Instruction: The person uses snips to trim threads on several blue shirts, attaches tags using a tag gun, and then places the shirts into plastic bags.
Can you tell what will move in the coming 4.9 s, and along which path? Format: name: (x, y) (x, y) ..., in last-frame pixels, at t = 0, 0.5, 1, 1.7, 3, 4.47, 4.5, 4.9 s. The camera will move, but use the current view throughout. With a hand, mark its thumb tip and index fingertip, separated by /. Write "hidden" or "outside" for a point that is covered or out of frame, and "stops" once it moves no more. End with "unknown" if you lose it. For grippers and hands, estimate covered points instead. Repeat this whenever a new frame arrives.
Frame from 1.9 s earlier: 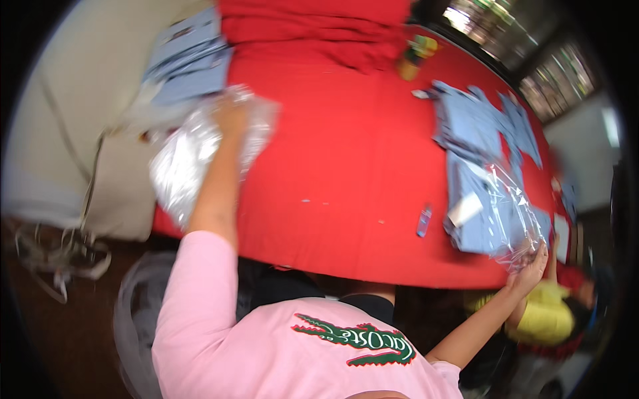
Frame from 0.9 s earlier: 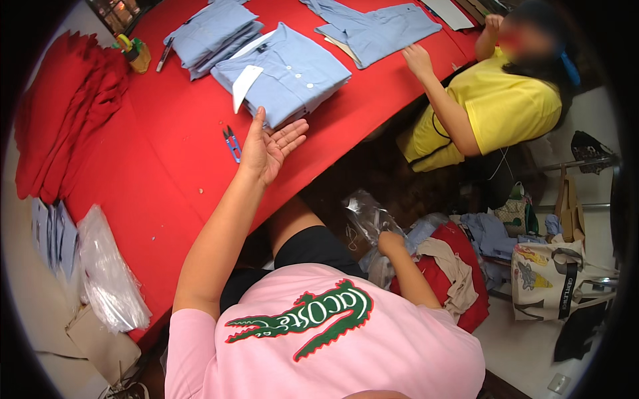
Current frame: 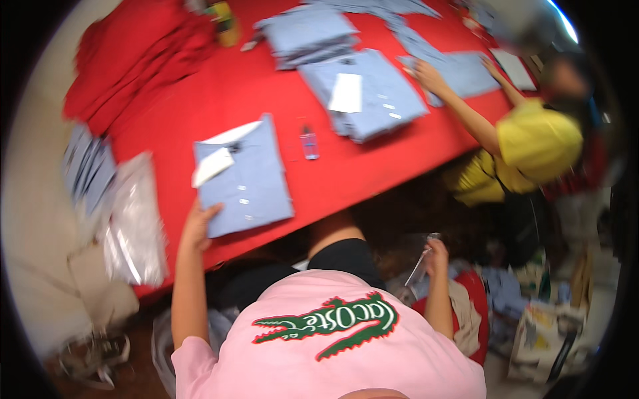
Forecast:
folded light blue shirt with hang tag: (243, 180) (247, 189) (256, 190) (245, 193) (244, 195) (248, 198) stops
clear plastic bag: (414, 267) (311, 207) (400, 192) (209, 99) (207, 120) stops
blue thread snips: (310, 144) (310, 144) (310, 144) (310, 144) (263, 180) (262, 179) (262, 179) (251, 178)
left hand: (222, 203)/(216, 188) (225, 230)/(217, 223) (223, 227)/(211, 219) (226, 171)/(229, 156) (246, 177)/(252, 179) stops
right hand: (431, 240)/(431, 240) (359, 148)/(356, 116) (478, 164)/(487, 132) (258, 117)/(244, 113) (258, 187)/(265, 188) (259, 184)/(263, 183) (259, 183)/(263, 182) (248, 177)/(248, 168)

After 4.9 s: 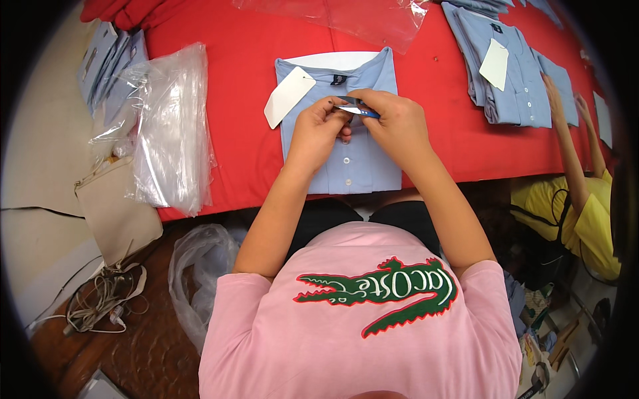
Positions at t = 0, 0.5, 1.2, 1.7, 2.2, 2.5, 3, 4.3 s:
blue thread snips: (359, 109) (380, 111) (368, 87) (344, 108) (377, 82) (392, 81) (412, 96) (310, 102)
left hand: (349, 108)/(353, 108) (351, 105)/(354, 107) (327, 105)/(322, 96) (325, 102)/(322, 99) (322, 103)/(313, 92) (346, 109)/(331, 96) (332, 121)/(321, 113) (319, 115)/(324, 112)
right hand: (355, 106)/(355, 93) (371, 116)/(383, 108) (369, 95)/(371, 75) (345, 113)/(354, 102) (379, 86)/(383, 81) (390, 84)/(392, 74) (411, 105)/(410, 93) (327, 120)/(333, 122)

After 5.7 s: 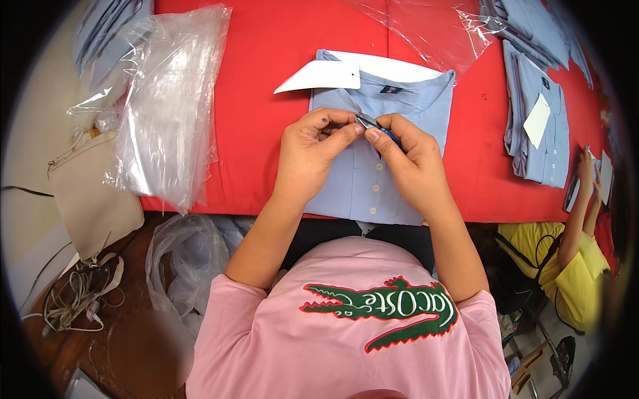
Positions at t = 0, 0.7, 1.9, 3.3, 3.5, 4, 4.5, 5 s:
blue thread snips: (379, 131) (483, 141) (429, 128) (427, 131) (424, 131) (416, 121) (418, 120) (423, 147)
left hand: (357, 128)/(357, 121) (343, 134)/(342, 120) (395, 126)/(392, 126) (395, 123)/(392, 125) (394, 124)/(391, 125) (393, 124)/(391, 122) (393, 125)/(392, 123) (393, 131)/(391, 134)
right hand: (369, 134)/(370, 136) (496, 124)/(473, 118) (419, 135)/(426, 117) (414, 135)/(422, 117) (412, 138)/(417, 121) (422, 130)/(418, 113) (422, 128)/(415, 113) (417, 150)/(416, 133)

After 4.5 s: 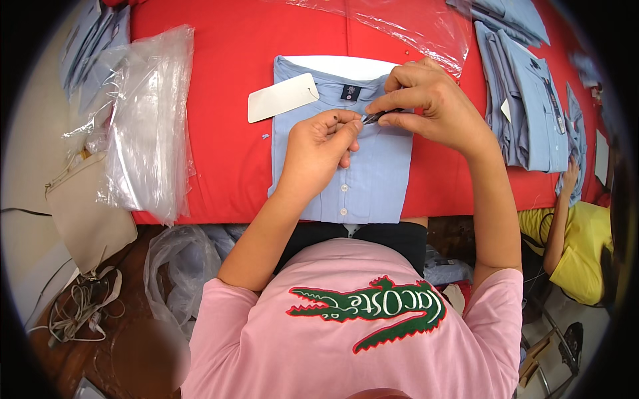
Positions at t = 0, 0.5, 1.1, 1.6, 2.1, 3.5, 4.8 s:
blue thread snips: (383, 116) (393, 142) (406, 146) (393, 134) (400, 152) (407, 155) (471, 162)
left hand: (359, 124)/(361, 121) (357, 129)/(358, 132) (356, 132)/(357, 128) (356, 124)/(362, 139) (355, 133)/(358, 138) (359, 142)/(360, 146) (288, 161)/(291, 154)
right hand: (388, 123)/(380, 109) (388, 146)/(383, 129) (387, 151)/(402, 141) (388, 133)/(389, 121) (382, 156)/(393, 145) (384, 154)/(395, 147) (462, 154)/(469, 148)

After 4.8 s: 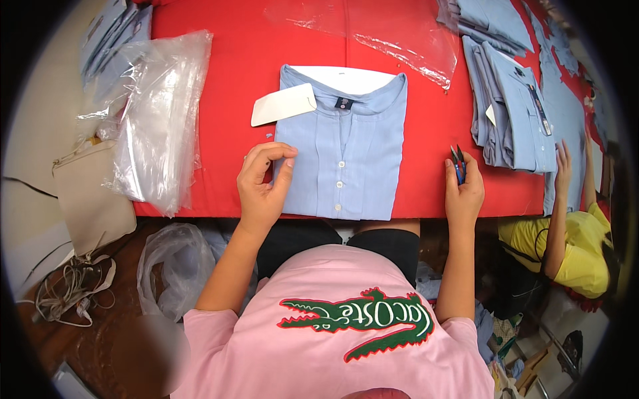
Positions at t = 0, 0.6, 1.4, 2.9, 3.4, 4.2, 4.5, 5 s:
clear plastic bag: (379, 35) (379, 35) (379, 35) (379, 35) (379, 35) (416, 1) (523, 191) (351, 224)
blue thread snips: (459, 166) (457, 162) (457, 175) (360, 127) (464, 139) (463, 150) stops
left hand: (289, 160)/(292, 153) (349, 131)/(347, 122) (341, 119)/(339, 116) (344, 122)/(341, 116) (163, 174)/(193, 124) (354, 162)/(354, 130) (369, 150)/(360, 96) (335, 160)/(336, 131)
right hand: (451, 161)/(458, 155) (373, 138)/(372, 116) (454, 171)/(459, 156) (358, 137)/(374, 143) (456, 135)/(469, 135) (471, 37)/(465, 35) (498, 121)/(481, 105) (308, 298)/(289, 276)

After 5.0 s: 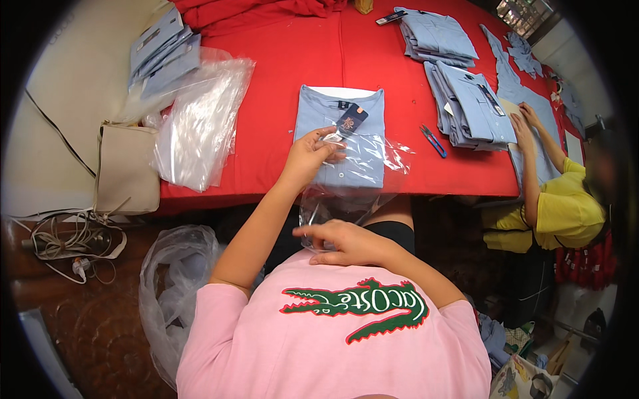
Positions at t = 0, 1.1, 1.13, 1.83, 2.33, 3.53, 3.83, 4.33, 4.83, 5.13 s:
folded light blue shirt with hang tag: (340, 138) (340, 138) (340, 138) (340, 138) (340, 138) (340, 138) (340, 138) (340, 138) (340, 138) (338, 155)
clear plastic bag: (351, 185) (377, 177) (395, 183) (461, 183) (350, 214) (345, 216) (343, 212) (341, 205) (342, 194) (353, 197)
left hand: (337, 144)/(337, 129) (367, 149)/(391, 144) (387, 161)/(407, 151) (435, 150)/(427, 143) (317, 208)/(326, 218) (303, 218)/(304, 214) (288, 205)/(290, 203) (290, 189)/(286, 188) (299, 165)/(299, 157) (348, 178)/(350, 157)
right hand: (318, 259)/(301, 235) (398, 201)/(411, 153) (409, 197)/(424, 154) (502, 188)/(495, 190) (390, 202)/(386, 200) (382, 189)/(386, 186) (378, 188)/(382, 184) (379, 190)/(382, 186) (391, 174)/(392, 172) (392, 175)/(392, 174)

